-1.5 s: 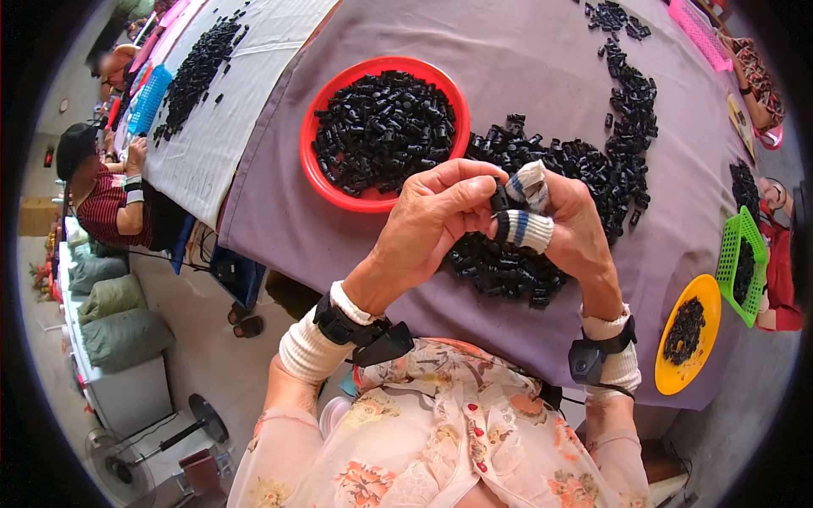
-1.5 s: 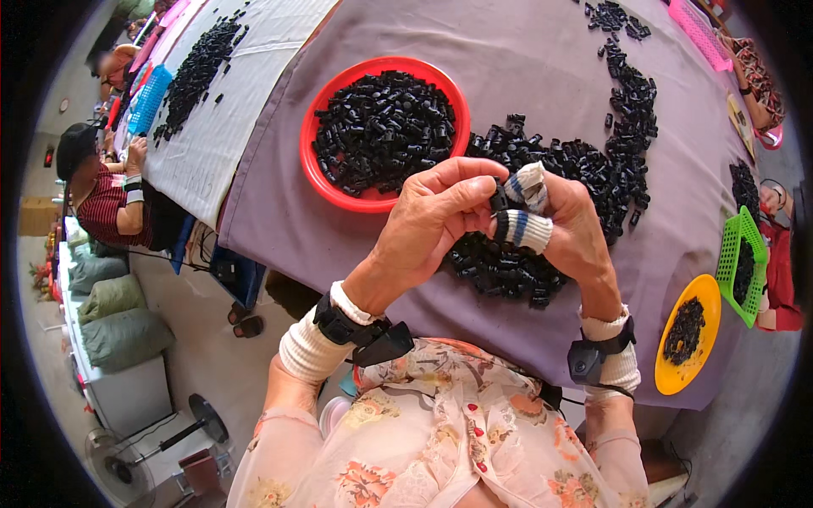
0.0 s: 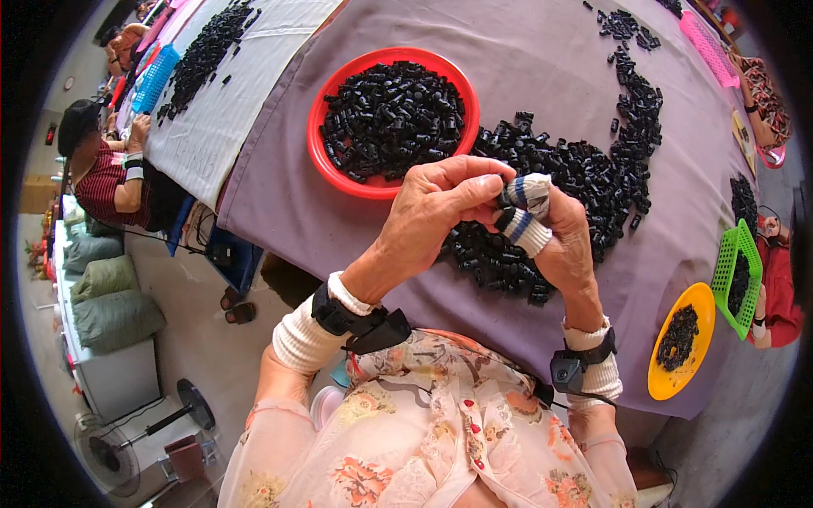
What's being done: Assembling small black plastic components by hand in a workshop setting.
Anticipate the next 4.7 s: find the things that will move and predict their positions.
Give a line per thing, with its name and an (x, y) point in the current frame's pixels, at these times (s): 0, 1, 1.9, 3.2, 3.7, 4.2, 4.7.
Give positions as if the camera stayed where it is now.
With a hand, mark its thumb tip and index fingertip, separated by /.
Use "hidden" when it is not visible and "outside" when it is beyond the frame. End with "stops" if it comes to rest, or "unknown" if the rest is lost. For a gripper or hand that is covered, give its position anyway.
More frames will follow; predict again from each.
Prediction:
small black plastic component: (504, 201) (512, 192) (518, 201) (525, 208) stops
left hand: (491, 181)/(506, 171) (489, 174)/(507, 164) (500, 178)/(521, 169) (513, 188)/(533, 184) stops
right hand: (500, 217)/(504, 202) (494, 228)/(508, 210) (502, 233)/(525, 209) (515, 239)/(533, 217) (519, 241)/(535, 218) (517, 246)/(536, 222) (511, 246)/(535, 222)

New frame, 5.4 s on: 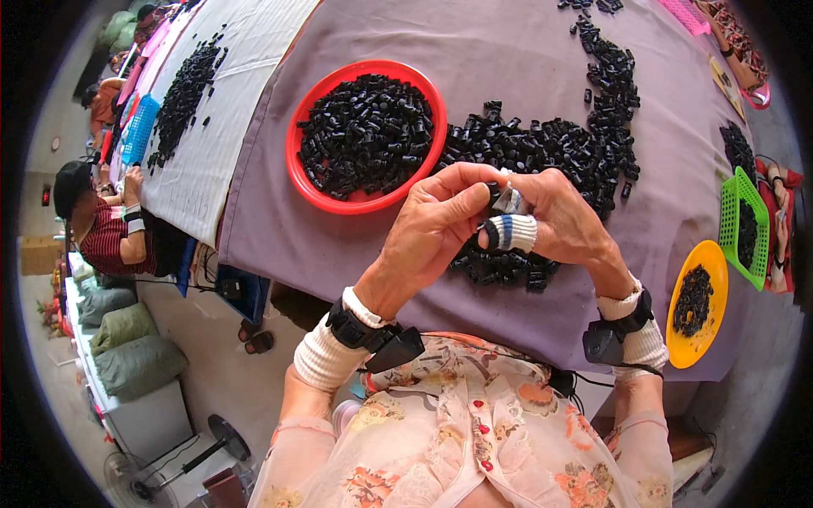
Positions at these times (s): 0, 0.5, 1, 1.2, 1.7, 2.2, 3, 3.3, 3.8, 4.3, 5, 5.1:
small black plastic component: (492, 198) (496, 209) stops
left hand: (477, 184)/(496, 174) (477, 187)/(493, 180) (475, 185)/(491, 181) (480, 189)/(493, 184) (477, 187)/(492, 177) (477, 196)/(495, 181) (484, 200)/(498, 182) (481, 200)/(493, 185) (480, 201)/(493, 184) (483, 201)/(496, 186) (476, 193)/(495, 182) (477, 194)/(496, 184)
right hand: (480, 241)/(504, 211) (491, 236)/(518, 204) (489, 241)/(515, 211) (495, 236)/(522, 204) (489, 242)/(516, 210) (496, 240)/(513, 209) (494, 244)/(514, 216) (487, 247)/(512, 219) (490, 245)/(511, 215) (493, 240)/(507, 224) (499, 244)/(513, 220) (500, 241)/(513, 215)

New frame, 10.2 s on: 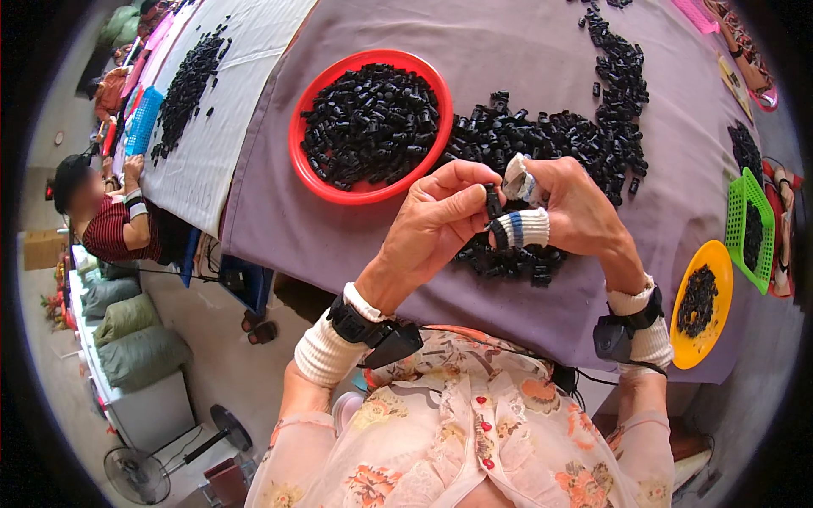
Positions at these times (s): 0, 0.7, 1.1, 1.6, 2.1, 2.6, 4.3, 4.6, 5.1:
left hand: (474, 186)/(490, 175) (465, 182)/(480, 171) (485, 203)/(500, 176) (477, 180)/(494, 162) (482, 185)/(498, 169) (490, 194)/(503, 182) (485, 194)/(498, 178) stops
right hand: (499, 229)/(521, 203) (502, 209)/(522, 189) (509, 195)/(523, 175) (492, 232)/(514, 200) (492, 233)/(521, 203) (497, 234)/(518, 213) (497, 237)/(522, 214) (496, 234)/(523, 204) (494, 234)/(525, 206)

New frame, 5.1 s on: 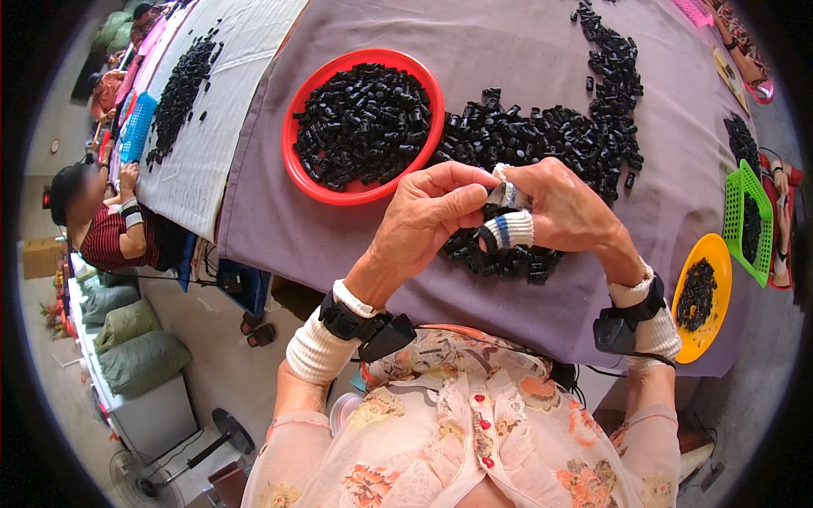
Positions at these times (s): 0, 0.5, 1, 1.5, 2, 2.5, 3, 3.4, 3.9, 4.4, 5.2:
small black plastic component: (490, 207) (486, 198) (487, 205) (476, 189) (361, 132) (392, 136) (431, 143) (467, 150) (465, 159) (464, 165) (480, 168)
left hand: (475, 189)/(490, 179) (467, 180)/(486, 171) (471, 184)/(487, 175) (459, 178)/(475, 165) (353, 115)/(363, 106) (497, 248)/(497, 235) (497, 246)/(499, 234) (445, 141)/(470, 125) (432, 143)/(460, 129) (436, 148)/(461, 134) (459, 157)/(481, 139)
right hand: (488, 233)/(520, 203) (493, 232)/(525, 204) (490, 233)/(514, 204) (487, 215)/(506, 192) (557, 188)/(575, 191) (560, 198)/(569, 200) (559, 211)/(570, 213) (496, 198)/(520, 171) (462, 192)/(491, 164) (467, 193)/(487, 169) (486, 190)/(504, 167)

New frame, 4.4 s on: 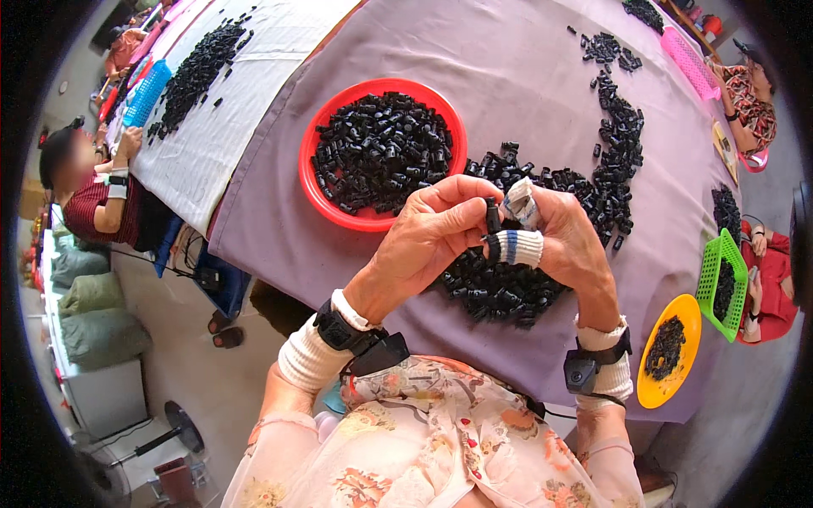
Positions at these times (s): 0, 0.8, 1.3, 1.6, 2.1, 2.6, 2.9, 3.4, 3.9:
small black plastic component: (492, 216) (503, 220) (503, 223) (503, 225) (507, 232) (509, 236) (509, 240) stops
left hand: (474, 197)/(495, 189) (489, 209)/(508, 195) (491, 217)/(505, 192) (494, 221)/(507, 197) unknown
right hand: (490, 241)/(507, 222) (505, 240)/(521, 222) (504, 247)/(521, 225) (500, 254)/(517, 229) (502, 263)/(527, 241) (499, 267)/(524, 242) (499, 264)/(517, 247) (497, 265)/(520, 252) (499, 271)/(519, 250)

